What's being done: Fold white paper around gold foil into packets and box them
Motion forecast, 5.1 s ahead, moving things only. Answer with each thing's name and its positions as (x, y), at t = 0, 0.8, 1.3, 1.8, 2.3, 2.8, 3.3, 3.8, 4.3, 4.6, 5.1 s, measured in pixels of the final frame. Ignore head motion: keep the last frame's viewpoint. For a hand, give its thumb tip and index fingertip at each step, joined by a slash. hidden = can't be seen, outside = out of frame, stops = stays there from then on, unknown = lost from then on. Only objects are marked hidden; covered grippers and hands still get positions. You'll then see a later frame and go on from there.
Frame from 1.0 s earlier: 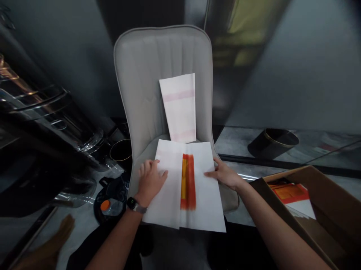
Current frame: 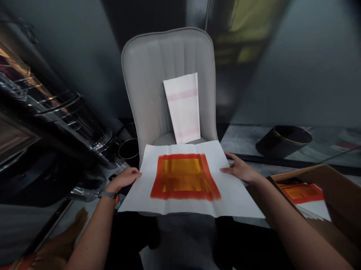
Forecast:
white paper sheet with red-bordered gold foil: (186, 178) (186, 172) (190, 176) (193, 182) (187, 174) stops
left hand: (143, 174)/(138, 178) (143, 161)/(140, 160) (143, 159)/(152, 161) (187, 197)/(185, 177) (180, 192)/(182, 174) (171, 184)/(176, 172) (168, 178)/(174, 169) (169, 180)/(174, 169) (172, 183)/(173, 169) stops
right hand: (219, 169)/(223, 154) (226, 163)/(225, 160) (226, 162)/(226, 164) (232, 163)/(231, 160) (188, 186)/(183, 172) (189, 193)/(186, 175) (190, 191)/(185, 176) unknown

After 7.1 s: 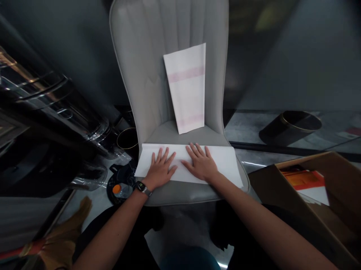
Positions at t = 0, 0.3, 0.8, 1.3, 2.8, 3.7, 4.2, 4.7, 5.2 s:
left hand: (176, 167)/(175, 153) (175, 165)/(175, 152) (207, 162)/(202, 147) (168, 152)/(163, 141) (166, 151)/(160, 139) (194, 175)/(192, 157) unknown
right hand: (182, 161)/(187, 146) (210, 163)/(217, 147) (211, 163)/(217, 147) (211, 163)/(217, 149) (218, 157)/(226, 144) (210, 161)/(218, 141) (210, 169)/(209, 151) stops

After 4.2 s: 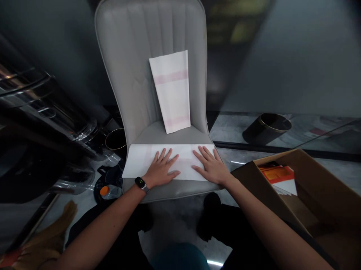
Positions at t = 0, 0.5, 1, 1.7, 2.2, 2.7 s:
right hand: (194, 167)/(194, 151) (195, 168)/(195, 151) (194, 167)/(195, 152) (179, 158)/(183, 145) unknown

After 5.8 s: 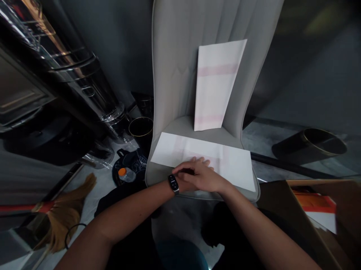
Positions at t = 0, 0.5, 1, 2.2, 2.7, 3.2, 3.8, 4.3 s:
white paper sheet with red-bordered gold foil: (200, 157) (199, 156) (200, 156) (193, 160) (218, 104) (216, 182) (193, 165) (196, 155)
left hand: (208, 174)/(208, 166) (211, 178)/(212, 170) (211, 173)/(210, 173) (166, 134)/(158, 131) (144, 83)/(138, 78) (124, 145)/(128, 141) (147, 145)/(152, 138) (212, 172)/(209, 154)
right hand: (182, 175)/(172, 174) (219, 173)/(213, 160) (225, 186)/(218, 164) (242, 162)/(241, 156) (337, 108)/(339, 101) outside/(348, 196) (248, 186)/(244, 182) (245, 192)/(238, 189)

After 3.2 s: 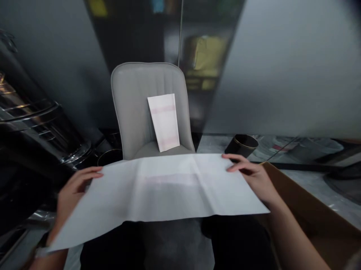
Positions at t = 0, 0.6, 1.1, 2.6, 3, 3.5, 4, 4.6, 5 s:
white paper sheet with red-bordered gold foil: (168, 187) (164, 184) (164, 175) (162, 178) stops
left hand: (97, 179)/(100, 177) (118, 175)/(122, 169) (181, 186)/(176, 171) (182, 189)/(183, 178) (174, 187)/(180, 184) (175, 189)/(184, 182) (175, 188)/(182, 183) (187, 187)/(187, 190) (188, 180)/(188, 187)
right hand: (231, 170)/(230, 173) (205, 188)/(203, 186) (202, 194)/(199, 193) (198, 197)/(205, 207) (178, 191)/(176, 180) (178, 194)/(174, 182) (179, 189)/(177, 178) (188, 182)/(185, 174) (203, 194)/(201, 194)

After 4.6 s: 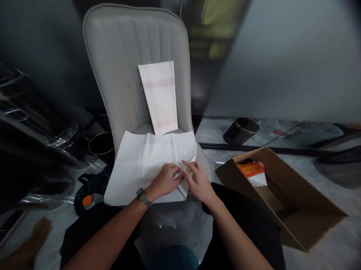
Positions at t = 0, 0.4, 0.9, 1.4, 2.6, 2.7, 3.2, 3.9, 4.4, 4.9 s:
left hand: (183, 175)/(182, 178) (185, 168)/(184, 175) (187, 182)/(188, 168) (177, 180)/(178, 167) (197, 201)/(194, 201) (195, 199)/(194, 202) (178, 175)/(177, 179) (182, 184)/(182, 169) (180, 176)/(176, 161) (174, 172)/(180, 165)
right hand: (184, 170)/(181, 161) (200, 181)/(198, 181) (184, 167)/(182, 166) (193, 169)/(192, 160) (199, 168)/(192, 163) (197, 167)/(192, 163) (193, 172)/(189, 164) (191, 171)/(191, 161) (193, 173)/(196, 156) (189, 175)/(190, 158)

